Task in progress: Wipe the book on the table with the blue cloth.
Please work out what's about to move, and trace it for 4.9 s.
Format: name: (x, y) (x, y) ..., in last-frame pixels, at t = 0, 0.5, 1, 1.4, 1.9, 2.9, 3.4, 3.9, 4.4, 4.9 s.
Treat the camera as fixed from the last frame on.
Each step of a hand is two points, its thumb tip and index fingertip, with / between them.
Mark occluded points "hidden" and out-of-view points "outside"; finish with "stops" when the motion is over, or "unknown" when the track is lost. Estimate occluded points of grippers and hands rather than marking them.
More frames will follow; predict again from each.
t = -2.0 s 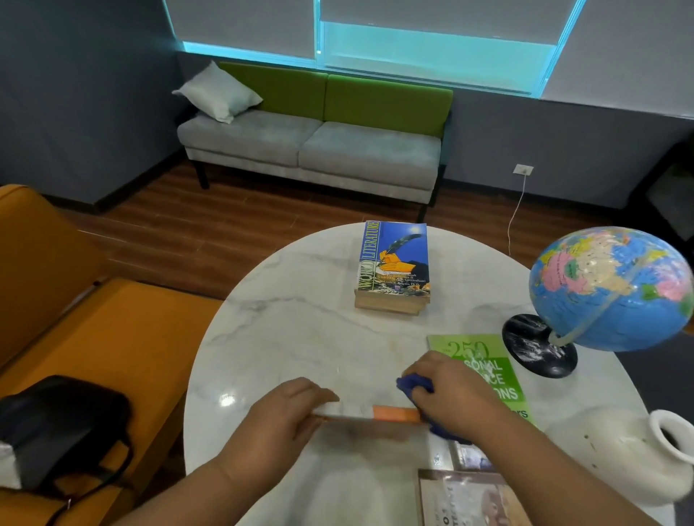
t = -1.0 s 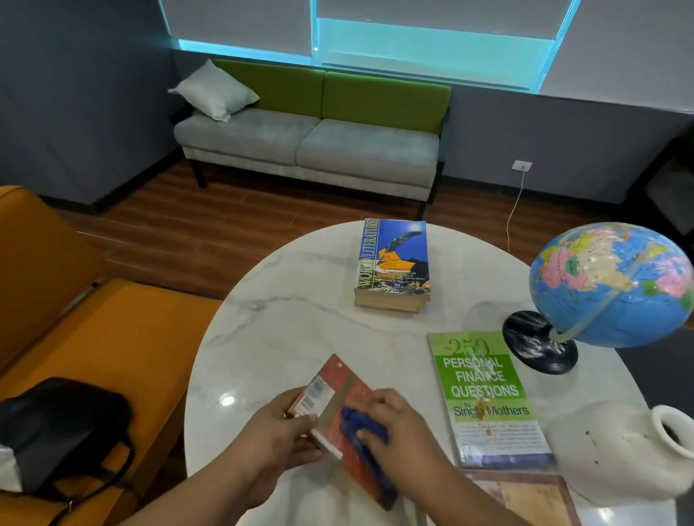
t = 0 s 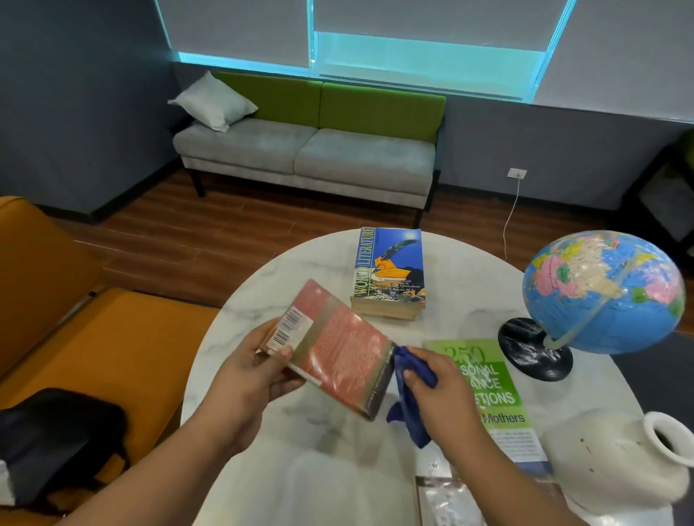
orange paperback book: (331, 350) (377, 354) (351, 341) (379, 326) (339, 334) (394, 270) (381, 263) stops
blue cloth: (411, 393) (429, 419) (378, 380) (357, 365) (439, 369) (421, 329) (403, 323) (406, 330) (525, 442) outside
Ladies' Detective Agency book: (461, 504) (461, 504) (461, 504) (461, 504) (461, 504) (461, 504) (461, 504) (461, 504) (461, 504) outside
left hand: (293, 343)/(294, 317) (315, 363)/(317, 325) (331, 383)/(328, 347) (342, 396)/(346, 364) (308, 381)/(312, 345) (291, 368)/(297, 360) (266, 383)/(274, 377) (276, 381)/(282, 376) (361, 445)/(365, 429) (416, 515)/(409, 511)
right hand: (406, 372)/(398, 356) (405, 351)/(384, 354) (375, 376)/(361, 349) (333, 375)/(313, 360) (441, 347)/(422, 339) (410, 296)/(409, 298) (401, 285)/(393, 282) (403, 287)/(404, 287) (485, 385)/(487, 388) outside

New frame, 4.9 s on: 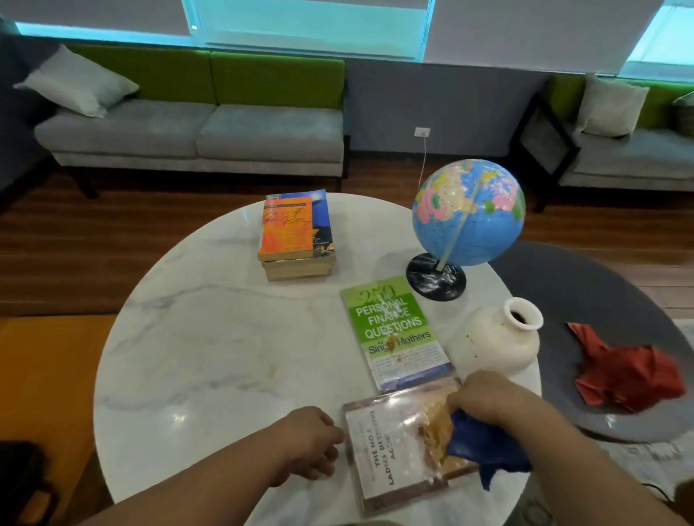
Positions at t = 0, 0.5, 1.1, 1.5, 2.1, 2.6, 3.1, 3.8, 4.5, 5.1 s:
blue cloth: (485, 447) (476, 455) (441, 446) (415, 457) (361, 391) (318, 379) (309, 370) (316, 365) (320, 400) (321, 406)
Ladies' Detective Agency book: (412, 444) (400, 446) (332, 436) (314, 414) (258, 391) (237, 385) (242, 386) (245, 385) stops
left hand: (343, 434)/(339, 434) (328, 431)/(331, 455) (265, 429)/(255, 425) (256, 386)/(253, 388) (245, 420)/(219, 380) (254, 440)/(239, 381) (246, 440)/(236, 385) stops
right hand: (453, 407)/(457, 411) (442, 410)/(446, 417) (394, 407)/(398, 385) (380, 420)/(379, 413) (336, 357)/(339, 347) (309, 372)/(305, 363) (303, 369)/(292, 354) (306, 358)/(300, 346) (304, 390)/(297, 377) (299, 390)/(292, 381)

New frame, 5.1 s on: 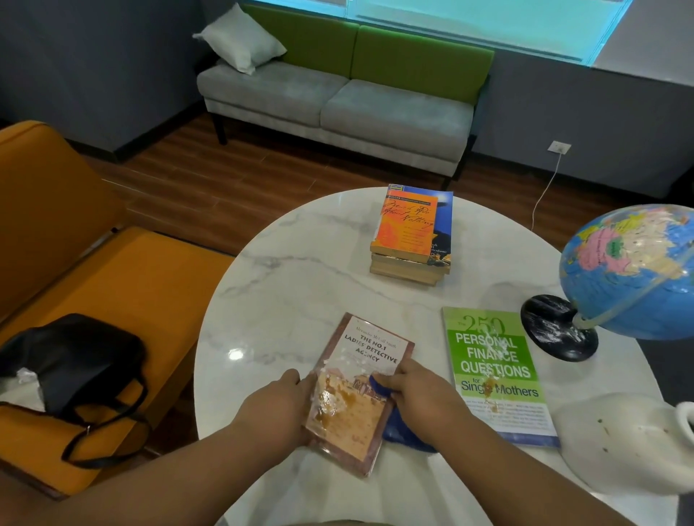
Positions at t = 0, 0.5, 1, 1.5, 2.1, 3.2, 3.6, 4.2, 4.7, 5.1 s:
blue cloth: (396, 423) (388, 428) (396, 423) (391, 426) (398, 400) (389, 392) (393, 389) (394, 406) (399, 414) (406, 416)
right hand: (378, 398)/(371, 384) (371, 394)/(361, 378) (376, 412)/(374, 380) (371, 416)/(364, 385) (389, 399)/(369, 343) (370, 368)/(360, 342) (379, 375)/(367, 338) (380, 394)/(363, 360) (396, 384)/(368, 373) (388, 399)/(383, 389)

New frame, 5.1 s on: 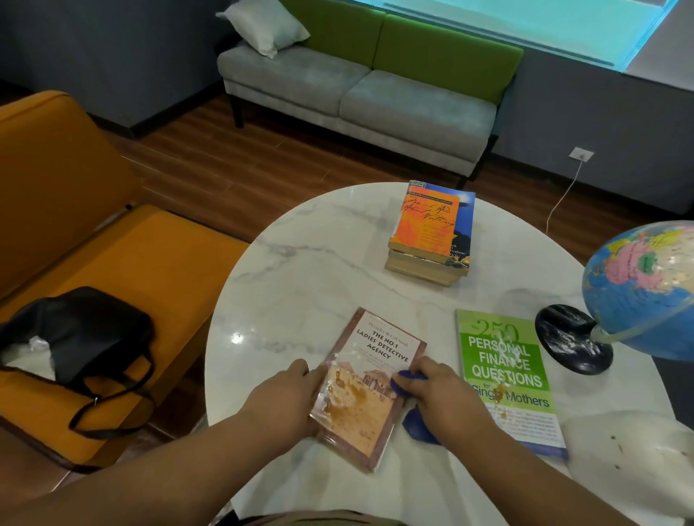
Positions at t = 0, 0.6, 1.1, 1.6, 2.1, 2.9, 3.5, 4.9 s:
blue cloth: (414, 415) (397, 397) (392, 391) (394, 387) (390, 394) (383, 398) (384, 400) (377, 385)
right hand: (397, 397)/(392, 387) (383, 364)/(370, 340) (377, 360)/(359, 328) (368, 352)/(361, 340) (388, 385)/(359, 344) (380, 391)/(351, 359) (377, 369)/(355, 331) (357, 358)/(348, 336)

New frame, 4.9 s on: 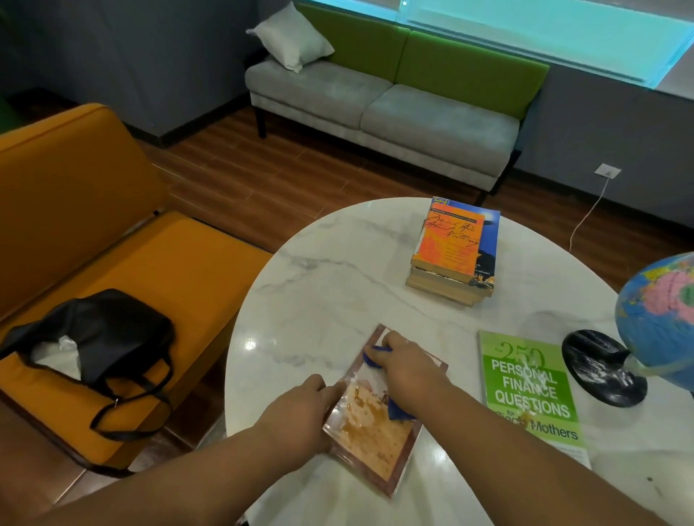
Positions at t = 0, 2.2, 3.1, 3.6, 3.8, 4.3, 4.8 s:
blue cloth: (396, 406) (409, 457) (406, 449) (405, 475) (394, 480) (391, 483) (401, 488)
right hand: (376, 376)/(368, 353) (401, 417)/(368, 403) (408, 435)/(378, 415) (388, 421)/(374, 400) (389, 446)/(372, 413) (386, 454)/(365, 421) (389, 491)/(364, 457)

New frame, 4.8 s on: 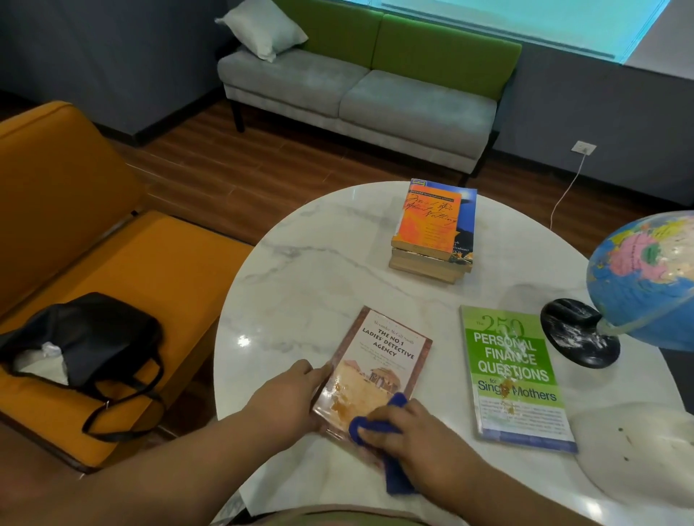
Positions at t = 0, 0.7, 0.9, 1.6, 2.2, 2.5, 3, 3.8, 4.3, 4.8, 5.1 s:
blue cloth: (390, 458) (409, 363) (377, 381) (351, 392) (345, 396) (367, 438) (358, 413) (363, 426) (420, 415) (366, 372) (351, 375)
left hand: (338, 416)/(337, 360) (335, 418)/(337, 356) (334, 415)/(337, 355) (334, 414)/(336, 357) (335, 414)/(337, 360) (335, 414)/(336, 359) (336, 416)/(338, 358) (337, 417)/(336, 356) (324, 405)/(334, 360) (309, 402)/(329, 378) (313, 406)/(328, 381)
right hand: (380, 461)/(354, 432) (397, 379)/(389, 333) (389, 413)/(361, 366) (380, 423)/(344, 382) (371, 418)/(334, 384) (360, 418)/(334, 391) (353, 405)/(332, 382) (360, 452)/(333, 432) (409, 421)/(386, 391) (383, 406)/(346, 355) (361, 404)/(326, 367)

